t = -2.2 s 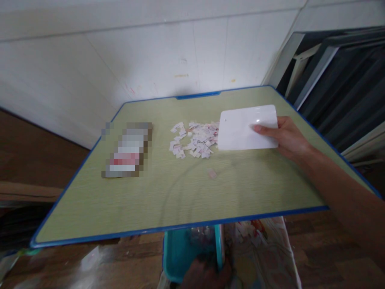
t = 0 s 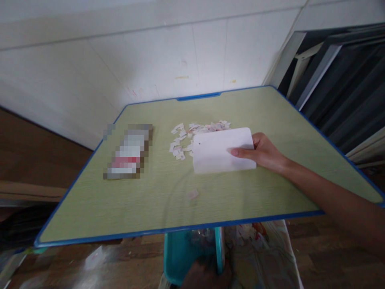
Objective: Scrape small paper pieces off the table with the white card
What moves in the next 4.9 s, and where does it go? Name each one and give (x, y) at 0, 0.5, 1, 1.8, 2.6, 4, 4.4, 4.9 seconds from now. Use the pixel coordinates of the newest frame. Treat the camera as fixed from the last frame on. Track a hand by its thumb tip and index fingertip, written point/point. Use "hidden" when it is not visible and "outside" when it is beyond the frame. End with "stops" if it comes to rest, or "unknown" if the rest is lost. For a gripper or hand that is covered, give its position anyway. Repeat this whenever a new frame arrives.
white plastic card: (224, 151) (205, 175) (201, 191) (194, 213) (239, 130) (254, 173) (246, 127) (252, 125)
small pinkish paper scrap: (194, 194) (192, 199) (186, 218) hidden hidden hidden hidden hidden
right hand: (234, 155)/(233, 158) (218, 181)/(213, 180) (213, 199)/(216, 202) (214, 215)/(218, 215) (247, 133)/(245, 132) (262, 161)/(254, 160) (252, 128)/(250, 127) (258, 126)/(257, 124)

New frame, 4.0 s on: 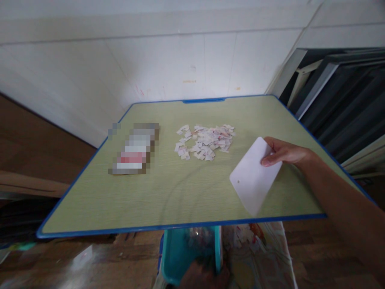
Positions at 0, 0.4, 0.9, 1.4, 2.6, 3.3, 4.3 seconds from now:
white plastic card: (256, 176) (249, 133) (255, 131) (254, 141) (256, 177) (250, 161) (249, 161)
small white paper scrap: hidden hidden (225, 156) (228, 170) (227, 170) (239, 199) hidden
right hand: (264, 165)/(256, 163) (256, 134)/(253, 132) (261, 132)/(259, 130) (261, 139)/(259, 138) (266, 166)/(258, 164) (258, 156)/(252, 155) (259, 155)/(252, 153)

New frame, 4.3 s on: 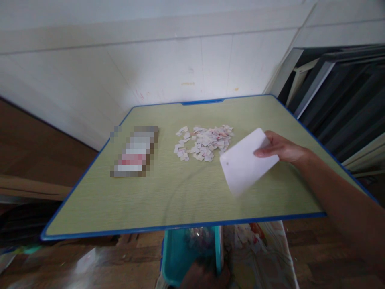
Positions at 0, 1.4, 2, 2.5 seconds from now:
white plastic card: (248, 161) (251, 173) (245, 143) (245, 136)
right hand: (257, 155)/(250, 153) (258, 165)/(254, 165) (252, 142)/(247, 141) (252, 136)/(248, 136)

